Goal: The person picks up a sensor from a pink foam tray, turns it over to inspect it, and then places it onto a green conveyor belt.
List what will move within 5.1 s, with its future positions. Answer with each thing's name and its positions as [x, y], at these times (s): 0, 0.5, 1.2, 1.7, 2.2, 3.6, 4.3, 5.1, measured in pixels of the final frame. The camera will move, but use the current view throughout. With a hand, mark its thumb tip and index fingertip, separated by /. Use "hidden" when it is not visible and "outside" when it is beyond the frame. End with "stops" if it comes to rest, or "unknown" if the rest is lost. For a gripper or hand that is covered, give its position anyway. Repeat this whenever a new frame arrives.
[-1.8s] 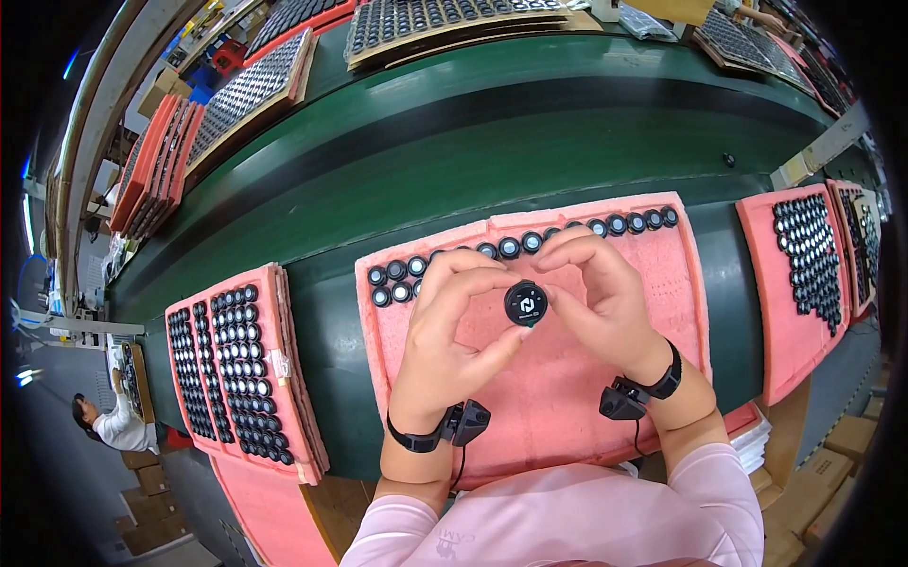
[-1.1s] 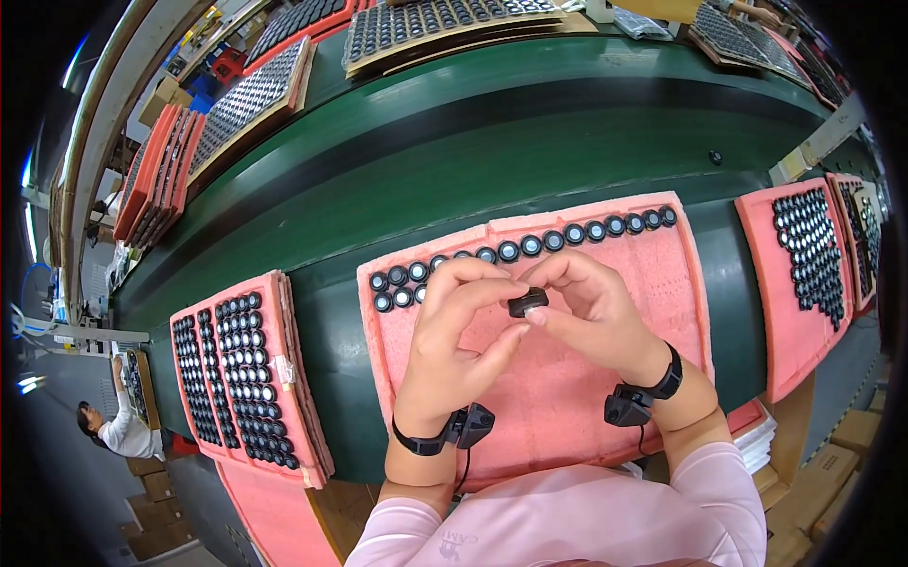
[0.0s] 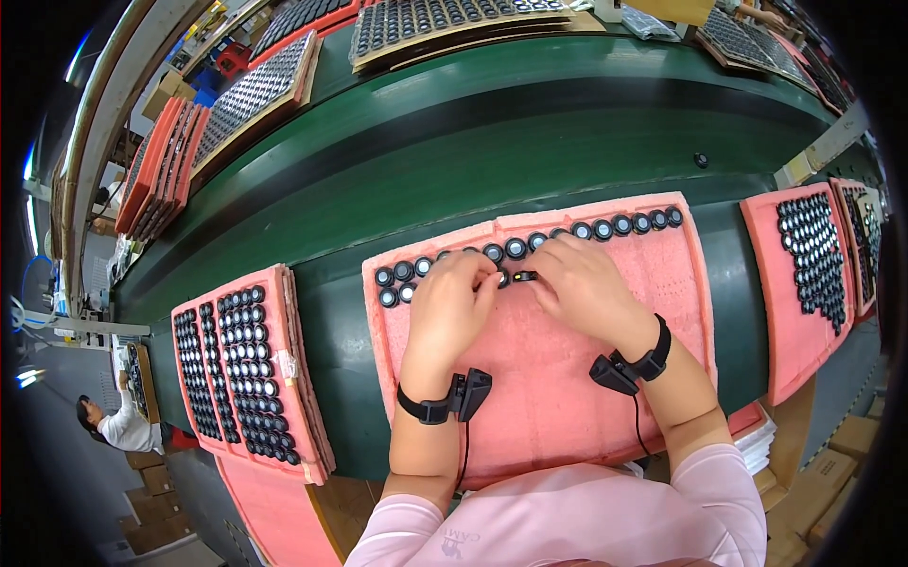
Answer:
round black sensor: [701, 160] [701, 160] [701, 160] [653, 157] [504, 315] [537, 291] [539, 300] [543, 297]
left hand: [493, 276]/[491, 265] [495, 284]/[496, 279] [509, 286]/[495, 275] [515, 283]/[502, 271] [484, 260]/[484, 259] [532, 311]/[529, 270] [525, 315]/[524, 289] [526, 317]/[526, 282]
right hand: [539, 281]/[533, 268] [542, 280]/[535, 271] [611, 190]/[619, 180] [649, 162]/[650, 144] [519, 307]/[517, 283] [558, 295]/[552, 266] [543, 314]/[541, 287] [546, 310]/[546, 286]

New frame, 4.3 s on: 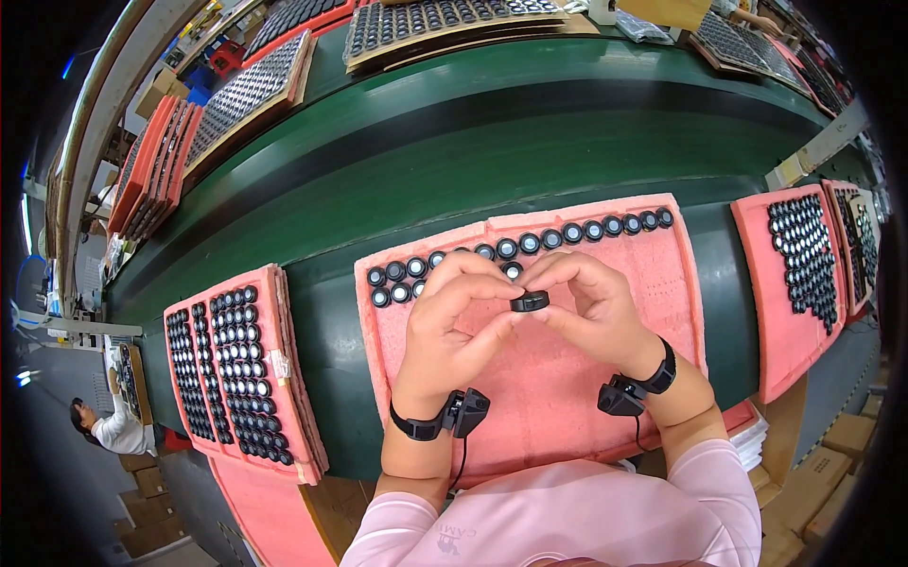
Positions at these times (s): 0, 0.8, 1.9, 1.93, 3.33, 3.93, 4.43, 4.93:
round black sensor: [529, 301] [533, 298] [534, 269] stops
round black sensor: hidden hidden hidden hidden hidden hidden [767, 223] [603, 289]
left hand: [515, 315]/[515, 290] [516, 317]/[517, 283] [507, 302]/[509, 280] [508, 302]/[510, 280] [564, 343]/[565, 321] [564, 338]/[564, 319] [565, 338]/[565, 318] [570, 315]/[572, 294]
right hand: [534, 315]/[531, 287] [537, 310]/[536, 287] [550, 275]/[541, 258] [551, 276]/[542, 260] [758, 236]/[764, 223] [769, 246]/[775, 240] [765, 225]/[771, 217] [604, 300]/[609, 272]

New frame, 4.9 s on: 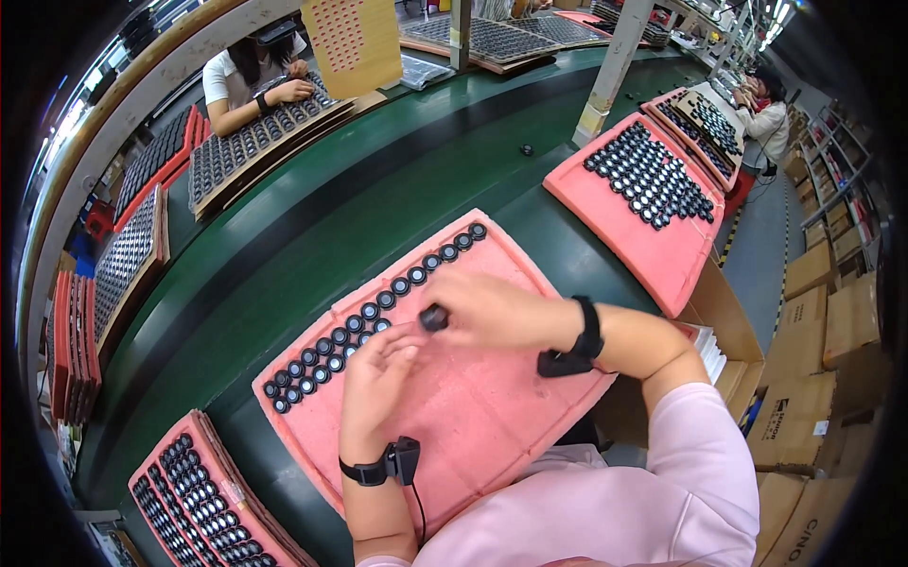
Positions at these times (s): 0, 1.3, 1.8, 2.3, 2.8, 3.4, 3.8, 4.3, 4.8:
round black sensor: [433, 318] [335, 359] [327, 355] [327, 356] [329, 355] [337, 365] [335, 365] [337, 365] hidden
left hand: [420, 351]/[418, 334] [358, 365]/[344, 351] [358, 373]/[340, 349] [361, 375]/[320, 334] [363, 372]/[342, 354] [360, 377]/[348, 351] [364, 371]/[345, 352] [367, 370]/[351, 357] [360, 350]/[345, 336]
right hand: [439, 325]/[429, 302] [384, 351]/[369, 331] [387, 355]/[367, 329] [391, 352]/[372, 322] [385, 353]/[372, 326] [386, 351]/[380, 330] [386, 357]/[374, 331] [384, 356]/[373, 335] [386, 333]/[371, 315]

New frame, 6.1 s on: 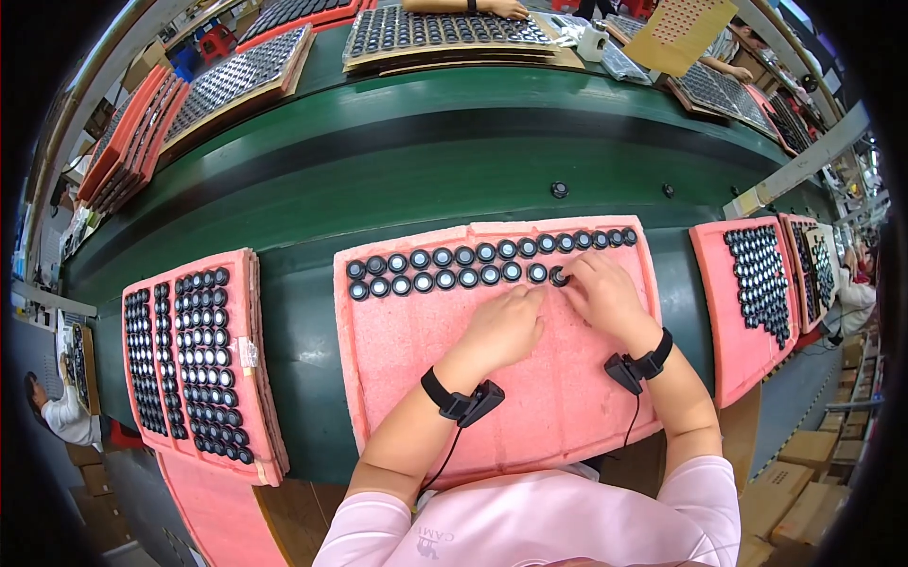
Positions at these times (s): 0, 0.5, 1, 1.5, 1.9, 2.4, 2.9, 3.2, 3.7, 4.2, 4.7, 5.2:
round black sensor: [559, 190] [559, 190] [539, 191] [485, 253] [488, 251] [481, 245] [499, 242] [519, 239] [532, 236] [535, 237] [527, 246] [524, 248]
round black sensor: [667, 189] [667, 189] [667, 189] [667, 189] [638, 190] [558, 207] [556, 222] [553, 238] [562, 238] stops
left hand: [538, 318]/[539, 290] [538, 321]/[533, 286] [535, 303]/[535, 283] [494, 255]/[494, 247] [493, 255]/[494, 245] [484, 251]/[484, 243] [498, 270]/[497, 246] [504, 286]/[506, 259] [504, 299]/[502, 243] [509, 302]/[508, 273] [499, 292]/[507, 256] [505, 296]/[509, 268]
right hand: [571, 286]/[571, 273] [561, 267]/[564, 251] [538, 198]/[541, 181] [509, 261]/[501, 233] [632, 194]/[634, 181] [559, 219]/[556, 191] [528, 283]/[528, 261] [533, 290]/[533, 265] [542, 293]/[556, 258] [541, 297]/[551, 262] [541, 297]/[542, 265] [539, 292]/[539, 260]

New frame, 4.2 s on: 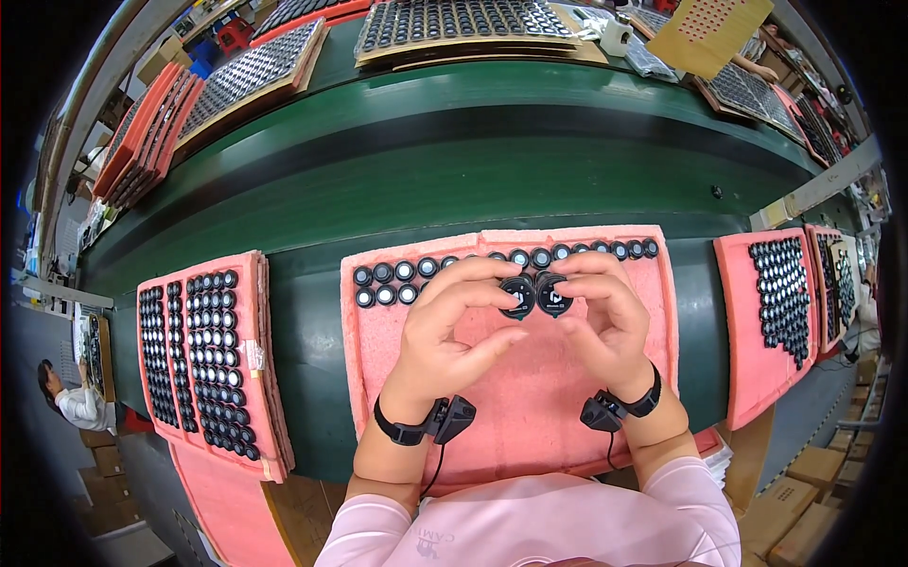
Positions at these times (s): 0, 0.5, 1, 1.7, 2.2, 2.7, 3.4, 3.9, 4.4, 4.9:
round black sensor: [516, 296] [511, 305] [508, 307] [511, 312] [520, 288] [558, 304] [611, 279] stops
round black sensor: [553, 293] [551, 302] [554, 298] [553, 308] [575, 256] [586, 276] stops
round black sensor: [717, 190] [717, 190] [717, 190] [717, 190] [717, 190] [717, 190] [717, 190] [717, 190] [637, 184] [535, 288]
left hand: [512, 323]/[510, 296] [502, 312]/[510, 277] [509, 317]/[512, 289] [520, 319]/[523, 301] [532, 295]/[529, 268] [552, 308]/[562, 283] [569, 342]/[573, 309] [570, 348]/[573, 314] [570, 350]/[574, 318] [541, 299]/[530, 270]
right hand: [547, 319]/[558, 284] [547, 318]/[549, 287] [546, 313]/[546, 280] [545, 322]/[554, 297] [577, 273]/[574, 250] [594, 290]/[593, 274] [616, 285]/[615, 271] [613, 271]/[618, 259] [633, 188]/[644, 175] [554, 280]/[555, 242]

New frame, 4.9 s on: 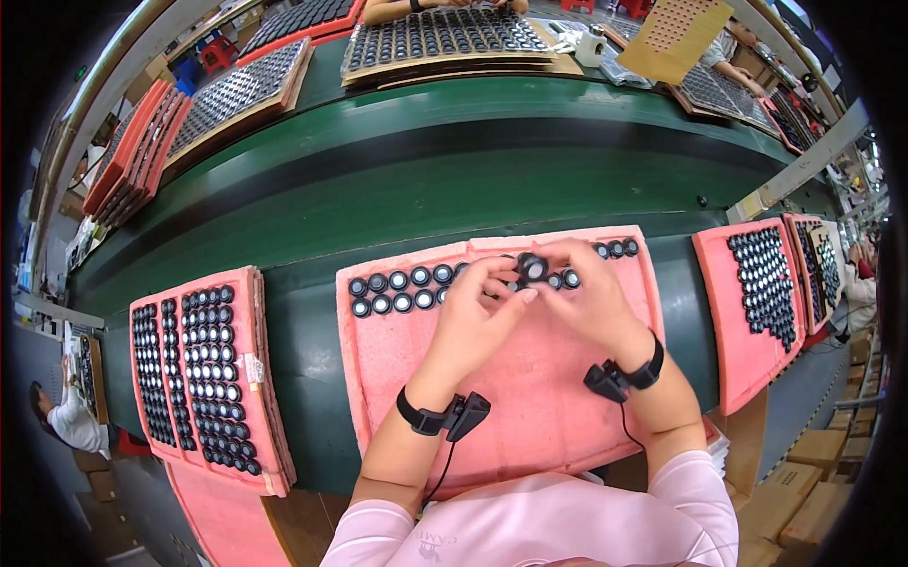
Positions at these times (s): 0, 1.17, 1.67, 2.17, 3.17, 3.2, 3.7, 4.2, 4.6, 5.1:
round black sensor: [532, 268] [575, 284] [556, 291] [561, 298] [617, 266] [619, 268] [608, 274] stops
round black sensor: [702, 200] [702, 200] [702, 200] [702, 200] [702, 200] [702, 200] [702, 200] [636, 198] [571, 270] [554, 298]
left hand: [531, 299]/[519, 273] [506, 324]/[511, 298] [522, 329]/[521, 304] [525, 328]/[526, 306] [510, 288]/[511, 289] [511, 288]/[511, 290] [507, 287]/[509, 290] [501, 281]/[505, 287] [500, 282]/[498, 284] [499, 301]/[495, 291]
right hand: [542, 282]/[541, 245] [533, 338]/[533, 290] [526, 342]/[529, 298] [541, 331]/[546, 305] [620, 279]/[619, 265] [620, 279]/[619, 266] [620, 263]/[621, 252] [632, 205]/[638, 195] [543, 279]/[545, 243] [518, 330]/[519, 307]

